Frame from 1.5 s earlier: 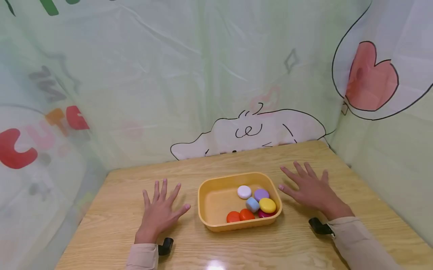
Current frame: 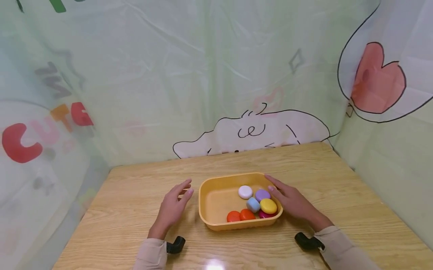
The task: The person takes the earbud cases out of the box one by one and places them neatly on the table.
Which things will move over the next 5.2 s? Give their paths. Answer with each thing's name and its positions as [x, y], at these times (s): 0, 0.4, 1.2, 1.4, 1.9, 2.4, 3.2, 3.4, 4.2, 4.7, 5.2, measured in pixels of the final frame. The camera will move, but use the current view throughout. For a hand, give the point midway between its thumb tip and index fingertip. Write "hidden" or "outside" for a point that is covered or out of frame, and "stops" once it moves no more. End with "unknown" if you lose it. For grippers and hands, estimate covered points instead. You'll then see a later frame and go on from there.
orange round earbud case: [233, 217] [233, 217] [233, 217] [233, 217] [233, 217] [233, 217] [233, 217] [235, 218] [235, 215] [234, 202] [235, 192]
left hand: [203, 184] [208, 180] [229, 181] [232, 182] [239, 191] [245, 199] [246, 214] [245, 217] [244, 213] [247, 200] [247, 188]

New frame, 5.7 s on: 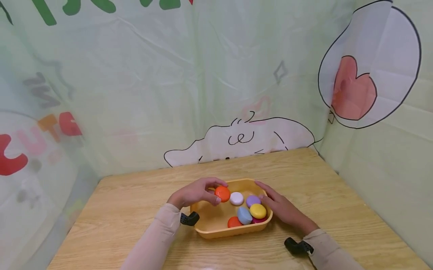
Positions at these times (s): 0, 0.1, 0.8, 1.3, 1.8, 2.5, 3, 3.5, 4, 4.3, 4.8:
orange round earbud case: [223, 194] [221, 193] [201, 190] [189, 192] [177, 193] [163, 196] [157, 199] [153, 199] stops
left hand: [234, 193] [233, 194] [213, 189] [202, 192] [190, 192] [177, 194] [170, 196] [166, 195] [161, 191] [171, 189] [195, 188]

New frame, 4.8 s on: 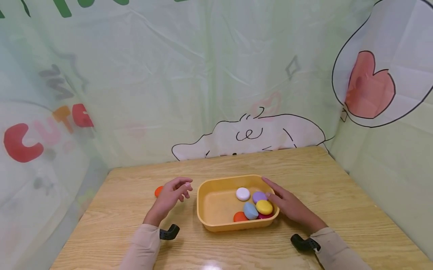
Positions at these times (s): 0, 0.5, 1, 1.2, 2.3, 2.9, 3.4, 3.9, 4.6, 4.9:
orange round earbud case: [240, 217] [240, 217] [240, 217] [240, 217] [240, 217] [240, 218] [237, 217] [233, 214] [228, 200] [223, 198]
left hand: [201, 182] [216, 179] [231, 183] [237, 187] [247, 212] [249, 217] [245, 217] [244, 214] [241, 200] [235, 196]

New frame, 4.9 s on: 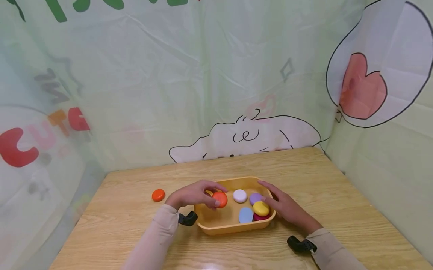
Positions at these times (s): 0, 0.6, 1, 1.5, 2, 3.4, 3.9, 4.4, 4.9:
orange round earbud case: [220, 200] [209, 188] [197, 180] [184, 183] [172, 186] [172, 193] stops
left hand: [232, 197] [222, 187] [211, 178] [197, 181] [185, 185] [183, 191] [191, 184] [208, 185] [219, 182]

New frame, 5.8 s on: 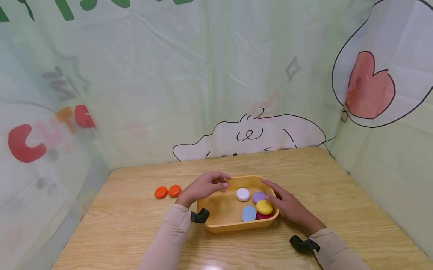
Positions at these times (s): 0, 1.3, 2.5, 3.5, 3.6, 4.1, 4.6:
white round earbud case: [243, 194] [246, 201] [245, 199] [232, 191] [231, 190] [221, 186] [217, 189]
left hand: [240, 183] [256, 200] [256, 199] [244, 191] [243, 190] [233, 185] [228, 188]

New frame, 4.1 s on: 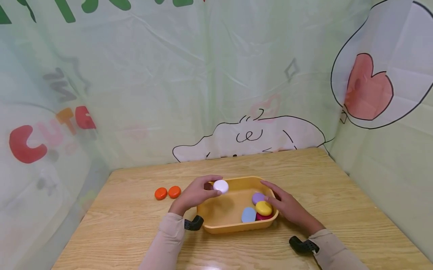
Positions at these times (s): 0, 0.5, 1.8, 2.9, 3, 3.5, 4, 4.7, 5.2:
white round earbud case: [221, 187] [217, 190] [188, 200] [157, 206] stops
left hand: [233, 186] [228, 189] [199, 197] [169, 204] [169, 205] [168, 205] [167, 202] [190, 186] [215, 183]

